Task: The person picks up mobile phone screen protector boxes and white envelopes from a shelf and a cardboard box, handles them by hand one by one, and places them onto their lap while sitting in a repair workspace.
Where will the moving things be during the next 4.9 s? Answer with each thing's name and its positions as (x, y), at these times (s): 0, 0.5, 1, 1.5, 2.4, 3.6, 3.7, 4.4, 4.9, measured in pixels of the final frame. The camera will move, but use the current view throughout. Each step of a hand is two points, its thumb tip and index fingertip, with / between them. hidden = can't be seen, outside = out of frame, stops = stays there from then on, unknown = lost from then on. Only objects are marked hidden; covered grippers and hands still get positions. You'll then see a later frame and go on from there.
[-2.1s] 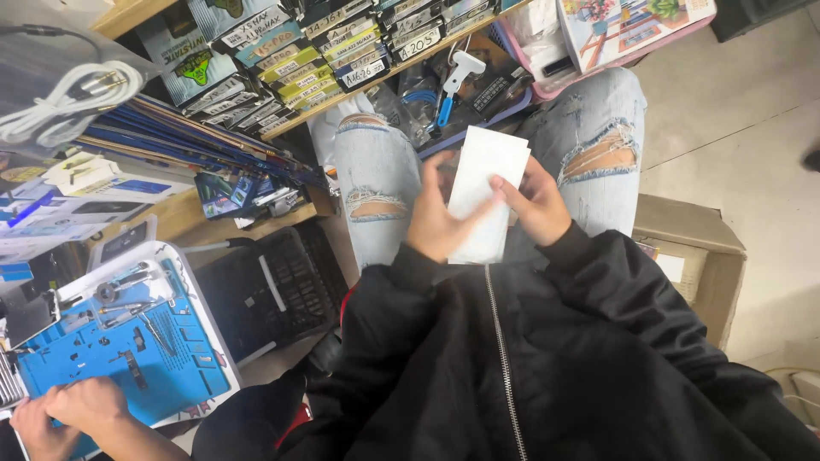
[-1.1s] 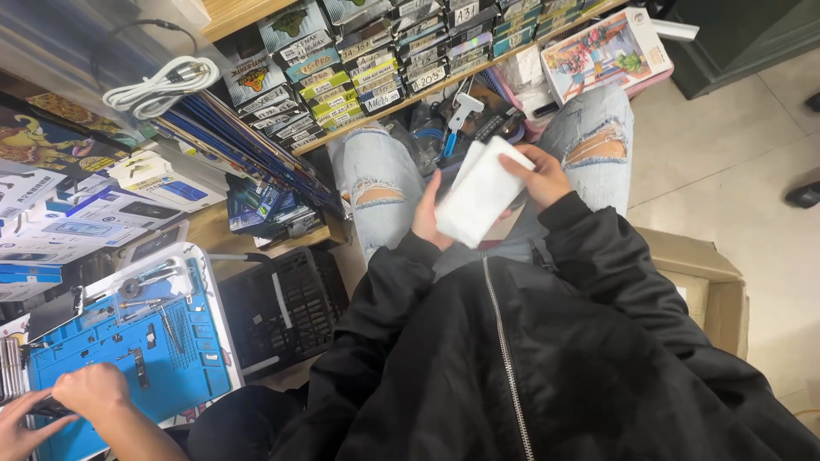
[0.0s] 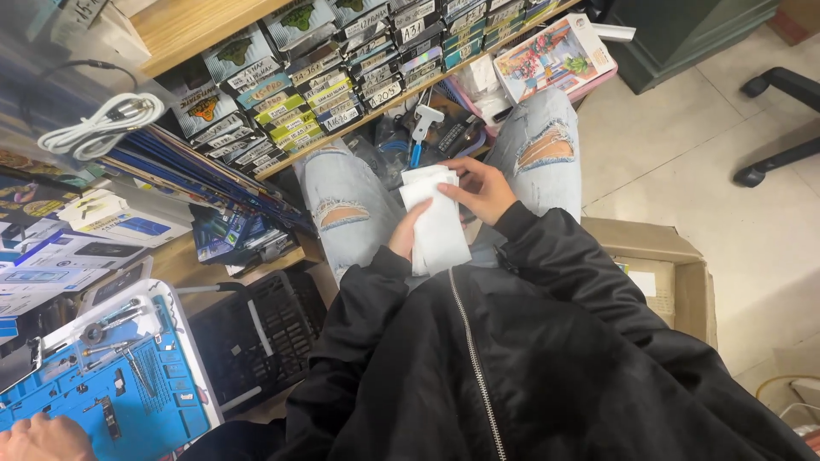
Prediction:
left hand: (446, 192)/(450, 198) (447, 182)/(429, 189) (450, 183)/(428, 189) (450, 182)/(428, 189) (433, 179)/(424, 185) (462, 213)/(450, 213) (461, 212)/(449, 212) (462, 214)/(449, 217) (455, 204)/(447, 211)
right hand: (437, 186)/(439, 164) (444, 178)/(447, 165) (443, 177)/(447, 168) (442, 178)/(446, 167) (476, 145)/(478, 145) (472, 148)/(472, 154) (466, 152)/(466, 152) (471, 156)/(467, 158) (490, 134)/(487, 129)

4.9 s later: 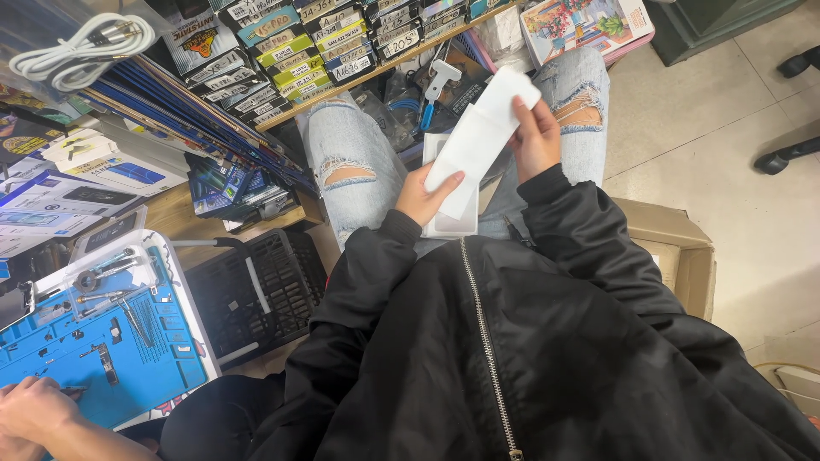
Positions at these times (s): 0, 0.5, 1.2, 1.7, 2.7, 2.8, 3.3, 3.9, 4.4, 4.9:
stack of white screen protector envelopes: (452, 184) (453, 183) (454, 178) (453, 181) (449, 174) (450, 173) (450, 165) (454, 173) (460, 181) (463, 183)
left hand: (470, 172)/(460, 179) (465, 167)/(459, 179) (464, 165)/(459, 169) (457, 165)/(423, 122) (465, 162)/(450, 158) (465, 158)/(447, 156) (455, 147)/(434, 153) (440, 158)/(451, 148) (481, 194)/(469, 166) (484, 197)/(472, 183)
right hand: (514, 97)/(511, 91) (489, 114)/(491, 98) (472, 131)/(473, 120) (465, 135)/(467, 121) (460, 137)/(465, 115) (468, 133)/(473, 112) (488, 114)/(493, 103) (484, 117)/(490, 114) (480, 123)/(487, 134) (499, 110)/(495, 111)

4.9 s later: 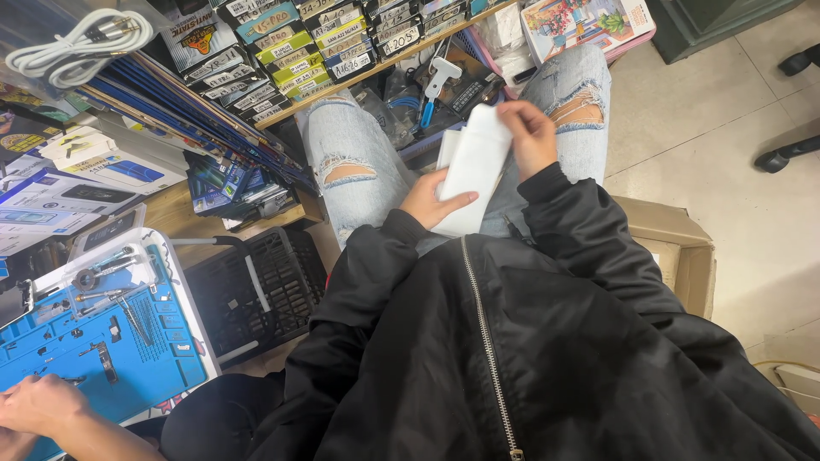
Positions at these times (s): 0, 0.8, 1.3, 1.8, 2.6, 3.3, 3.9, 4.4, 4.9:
stack of white screen protector envelopes: (464, 182) (460, 177) (458, 174) (455, 170) (452, 172) (450, 174) (442, 179) (444, 179) (449, 182)
left hand: (485, 195)/(473, 182) (473, 174)/(467, 179) (470, 170)/(464, 174) (467, 167)/(423, 129) (437, 153)/(452, 152) (447, 137)/(440, 153) (447, 142)/(436, 151) (444, 150)/(437, 141) (466, 172)/(453, 152)
right hand: (501, 108)/(496, 109) (480, 114)/(481, 111) (477, 123)/(476, 120) (468, 131)/(462, 129) (457, 147)/(471, 125) (459, 145)/(448, 130) (473, 126)/(474, 112) (472, 129)/(473, 122) (468, 130)/(470, 128)

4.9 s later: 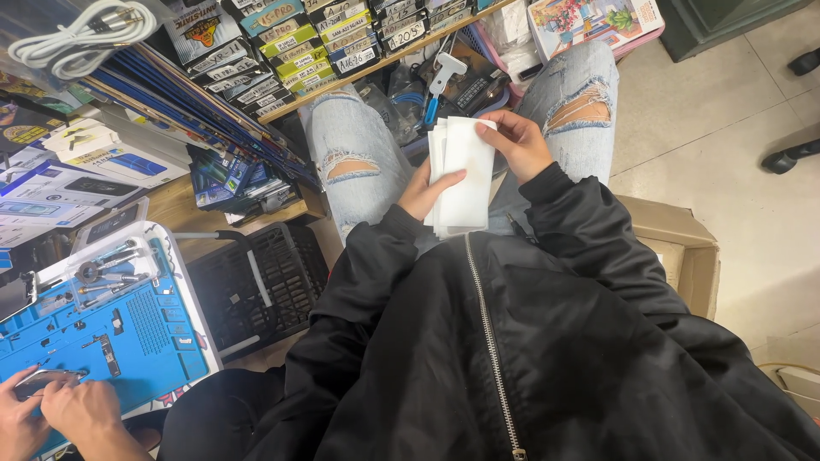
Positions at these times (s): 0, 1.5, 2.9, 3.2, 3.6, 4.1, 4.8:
stack of white screen protector envelopes: (452, 179) (450, 181) (450, 179) (435, 169) (438, 171) (451, 178) (444, 174)
white paper envelope: (468, 174) (463, 177) (463, 170) (442, 161) (444, 162) (464, 170) (452, 165)
screen protector with gold logo: hidden (476, 143) (479, 121) (445, 108) (448, 107) (479, 122) (461, 110)
left hand: (470, 169)/(457, 148) (464, 161)/(452, 157) (459, 151)/(461, 154) (438, 141)/(440, 142) (437, 142)/(438, 139) (454, 160)/(461, 153) (448, 148)/(450, 146)
right hand: (473, 127)/(474, 124) (486, 108)/(484, 103) (498, 104)/(499, 73) (460, 140)/(439, 127) (465, 141)/(448, 150) (504, 101)/(501, 66) (466, 139)/(443, 131)

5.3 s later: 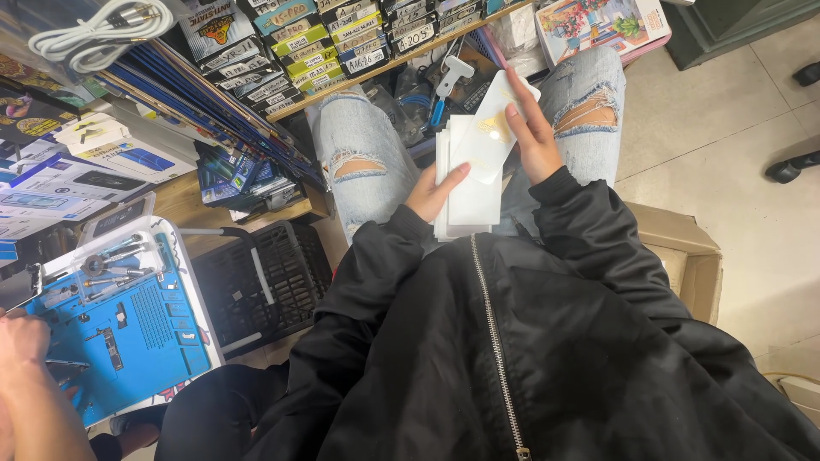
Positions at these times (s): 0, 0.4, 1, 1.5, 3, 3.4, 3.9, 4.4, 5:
stack of white screen protector envelopes: (461, 181) (454, 177) (463, 181) (453, 175) (442, 169) (453, 175) (463, 182) (455, 176) (461, 182)
white paper envelope: (475, 173) (465, 168) (476, 173) (461, 166) (447, 160) (461, 164) (475, 174) (464, 168) (474, 173)
screen protector with gold logo: (492, 127) (478, 118) (491, 124) (469, 115) (445, 108) (470, 110) (492, 127) (472, 116) (490, 124)
left hand: (467, 164)/(472, 157) (461, 154)/(466, 156) (469, 161)/(473, 160) (457, 152)/(459, 150) (440, 143)/(438, 140) (454, 149)/(454, 144) (466, 165)/(472, 160) (458, 153)/(463, 153) (466, 163)/(471, 157)
right hand: (510, 105)/(507, 71) (467, 155)/(447, 137) (504, 106)/(516, 65) (468, 152)/(452, 123) (469, 150)/(450, 149) (495, 119)/(474, 124) (510, 110)/(502, 78) (464, 156)/(440, 143) (503, 112)/(528, 68)

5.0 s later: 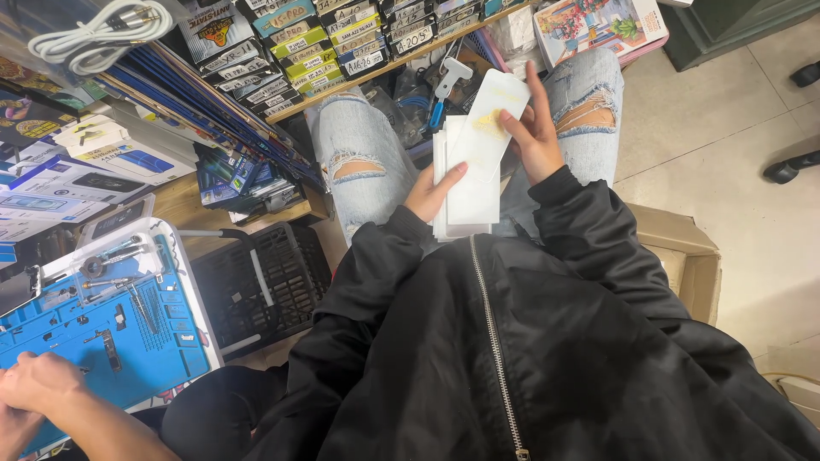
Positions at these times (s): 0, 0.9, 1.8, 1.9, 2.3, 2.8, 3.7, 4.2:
stack of white screen protector envelopes: (460, 182) (442, 174) (455, 183) (456, 183) (458, 183) (456, 183) (448, 178) (453, 177)
white paper envelope: (473, 173) (477, 154) (466, 184) (468, 184) (471, 185) (470, 186) (468, 168) (574, 96)
screen protector with gold logo: (488, 124) (512, 108) (538, 87) (540, 85) (527, 91) (494, 127) hidden hidden
left hand: (464, 163)/(469, 158) (436, 141)/(403, 124) (468, 166)/(473, 162) (469, 167)/(473, 162) (469, 167)/(474, 160) (472, 161)/(473, 164) (463, 155)/(463, 158) (445, 153)/(457, 160)
right hand: (501, 112)/(526, 68) (518, 98)/(518, 94) (548, 90)/(547, 80) (548, 89)/(550, 80) (534, 96)/(537, 84) (491, 116)/(517, 78) (482, 136)/(485, 127) (583, 103)/(584, 88)

